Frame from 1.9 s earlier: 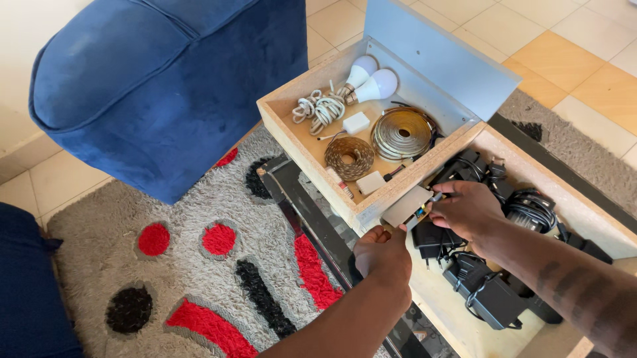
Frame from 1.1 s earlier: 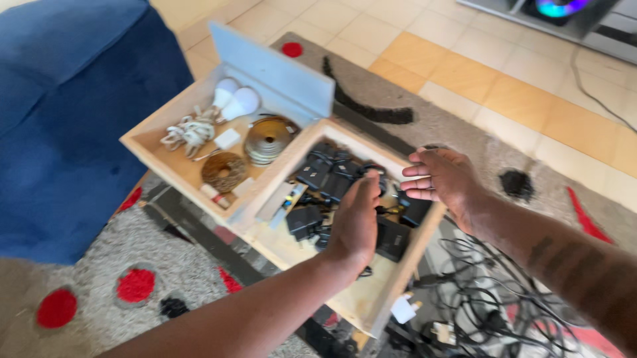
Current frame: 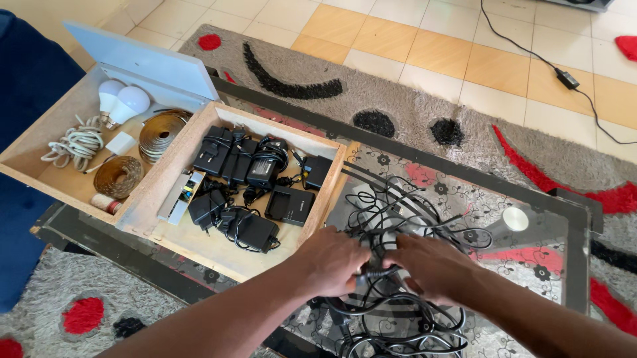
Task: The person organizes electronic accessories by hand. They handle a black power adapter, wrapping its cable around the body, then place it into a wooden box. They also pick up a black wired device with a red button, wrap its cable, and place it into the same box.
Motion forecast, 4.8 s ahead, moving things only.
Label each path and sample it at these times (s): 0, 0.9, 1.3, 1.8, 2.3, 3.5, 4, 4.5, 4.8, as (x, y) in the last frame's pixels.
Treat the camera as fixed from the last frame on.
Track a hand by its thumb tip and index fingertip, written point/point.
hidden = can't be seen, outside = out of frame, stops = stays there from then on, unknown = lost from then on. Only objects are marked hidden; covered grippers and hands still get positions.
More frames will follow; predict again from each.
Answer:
black power cord with three-pin plug: hidden (404, 240) (491, 282) hidden hidden hidden hidden hidden hidden
left hand: (347, 281)/(347, 262) (377, 349)/(383, 338) (483, 252)/(441, 253) unknown
right hand: (407, 282)/(386, 265) (402, 231)/(398, 219) (515, 130)/(436, 186) unknown

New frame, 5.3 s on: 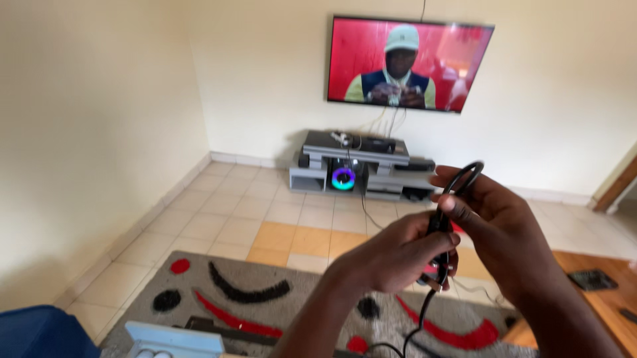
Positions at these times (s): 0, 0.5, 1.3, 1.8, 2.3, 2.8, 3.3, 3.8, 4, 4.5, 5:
black power cord with three-pin plug: (443, 224) (428, 238) (371, 236) (386, 249) (386, 232) (407, 207) (474, 233) (541, 280) (501, 202) (561, 231) (561, 231)
left hand: (455, 237)/(458, 252) (429, 262)/(432, 256) (369, 211)/(388, 224) (398, 230)/(395, 253) (421, 216)/(387, 235) (410, 225)/(396, 235) (453, 244)/(444, 260) (534, 289)/(525, 313) (513, 225)/(503, 250) (562, 251)/(562, 270) (561, 265)/(554, 259)
right hand: (448, 199)/(440, 183) (424, 229)/(409, 229) (378, 314)/(379, 317) (406, 253)/(402, 220) (427, 220)/(418, 178) (444, 211)/(431, 197) (482, 252)/(472, 234) (548, 207)/(537, 208) (514, 214)/(502, 214) (621, 198)/(588, 195) (588, 192)/(556, 202)

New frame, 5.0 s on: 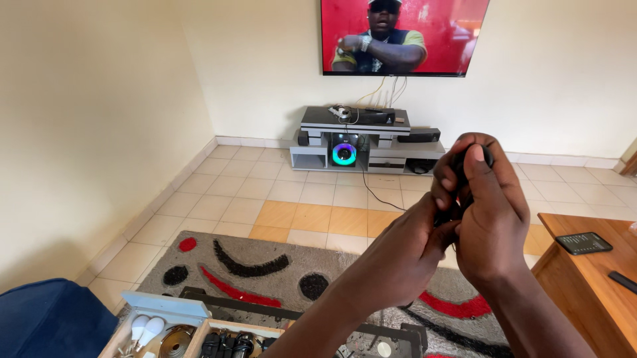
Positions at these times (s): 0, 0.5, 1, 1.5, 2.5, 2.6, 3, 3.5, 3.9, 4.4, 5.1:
black power cord with three-pin plug: (456, 189) (408, 181) (415, 181) (386, 202) (443, 217) (438, 210) (465, 278) (390, 169) (447, 206) (406, 156) (432, 156)
left hand: (454, 224)/(455, 219) (412, 181)/(426, 198) (413, 181)/(434, 199) (383, 213)/(368, 208) (421, 235)/(412, 254) (419, 230)/(420, 248) (450, 285)/(432, 309) (368, 176)/(358, 182) (413, 204)/(405, 204) (390, 167)/(378, 178) (411, 181)/(410, 188)
right hand: (476, 146)/(452, 160) (413, 213)/(409, 174) (409, 223)/(424, 182) (404, 217)/(415, 201) (466, 152)/(451, 199) (461, 159)/(444, 205) (411, 174)/(421, 219) (403, 229)/(414, 228) (439, 169)/(430, 177) (425, 223)/(429, 206) (456, 174)/(441, 198)

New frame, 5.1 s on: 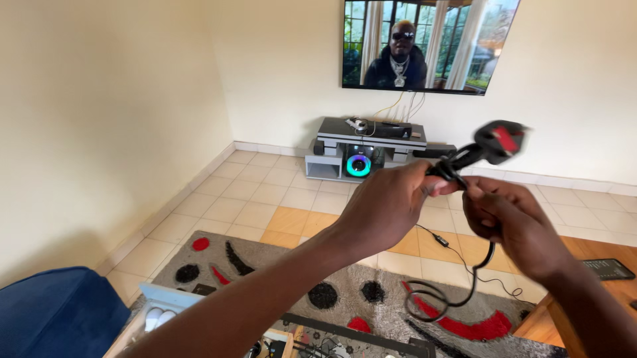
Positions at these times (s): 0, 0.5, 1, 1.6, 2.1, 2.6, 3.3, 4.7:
black power cord with three-pin plug: (453, 167) (443, 227) (445, 264) (417, 232) (460, 228) (456, 254) (450, 221) (400, 236)
left hand: (433, 189)/(431, 196) (440, 249)/(421, 240) (437, 254)/(457, 292) (406, 242)/(397, 243) (447, 246)/(436, 256) (440, 242)/(414, 273) (428, 219)/(426, 232) (417, 239)/(411, 234)
right hand: (476, 186)/(460, 210) (455, 222)/(448, 248) (457, 240)/(438, 252) (441, 283)/(435, 270) (453, 241)/(441, 233) (451, 266)/(449, 246) (452, 232)/(454, 258) (434, 268)/(431, 280)

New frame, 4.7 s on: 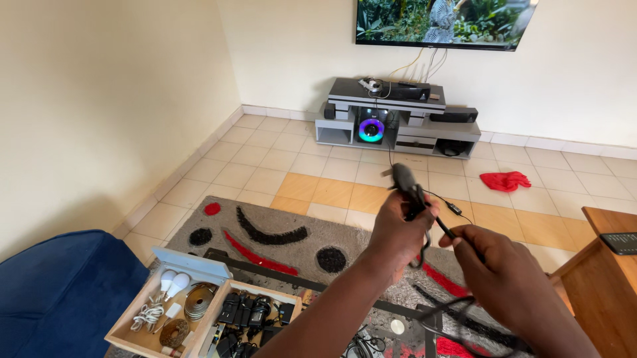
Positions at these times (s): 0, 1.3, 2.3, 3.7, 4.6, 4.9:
black power cord with three-pin plug: (416, 204) (438, 228) (336, 198) (347, 210) (338, 230) (356, 236)
left hand: (435, 208)/(428, 202) (454, 251)/(452, 227) (357, 192)/(366, 194) (348, 225)/(365, 213) (349, 204)/(358, 234) (350, 233)/(376, 224)
right hand: (453, 239)/(448, 251) (456, 232)/(463, 231) (502, 226)/(535, 227) (369, 222)/(379, 234) (345, 245)/(362, 243) (370, 239)/(381, 239)

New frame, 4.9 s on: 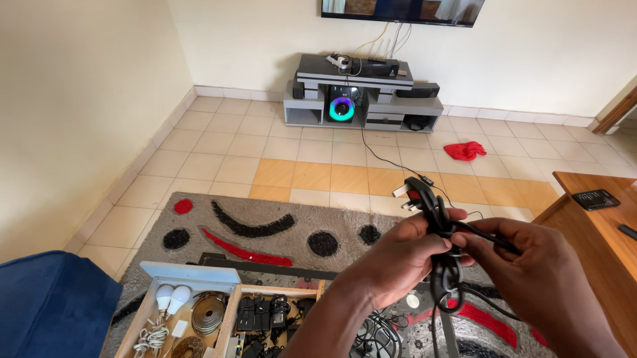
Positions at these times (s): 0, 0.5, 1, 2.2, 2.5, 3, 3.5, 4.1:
black power cord with three-pin plug: (441, 237) (420, 229) (432, 239) (432, 242) (439, 241) (461, 242) (436, 239) (455, 259)
left hand: (449, 236)/(462, 221) (447, 235)/(430, 221) (440, 222)/(458, 215) (456, 237)/(453, 233) (457, 246)/(452, 240) (460, 273)/(465, 257) (458, 271)/(427, 259) (465, 289)/(475, 254)
right hand: (461, 239)/(461, 236) (430, 279)/(440, 229) (440, 262)/(446, 227) (443, 262)/(447, 248) (449, 273)/(448, 253) (476, 253)/(488, 275) (443, 265)/(455, 275) (477, 258)/(460, 247)

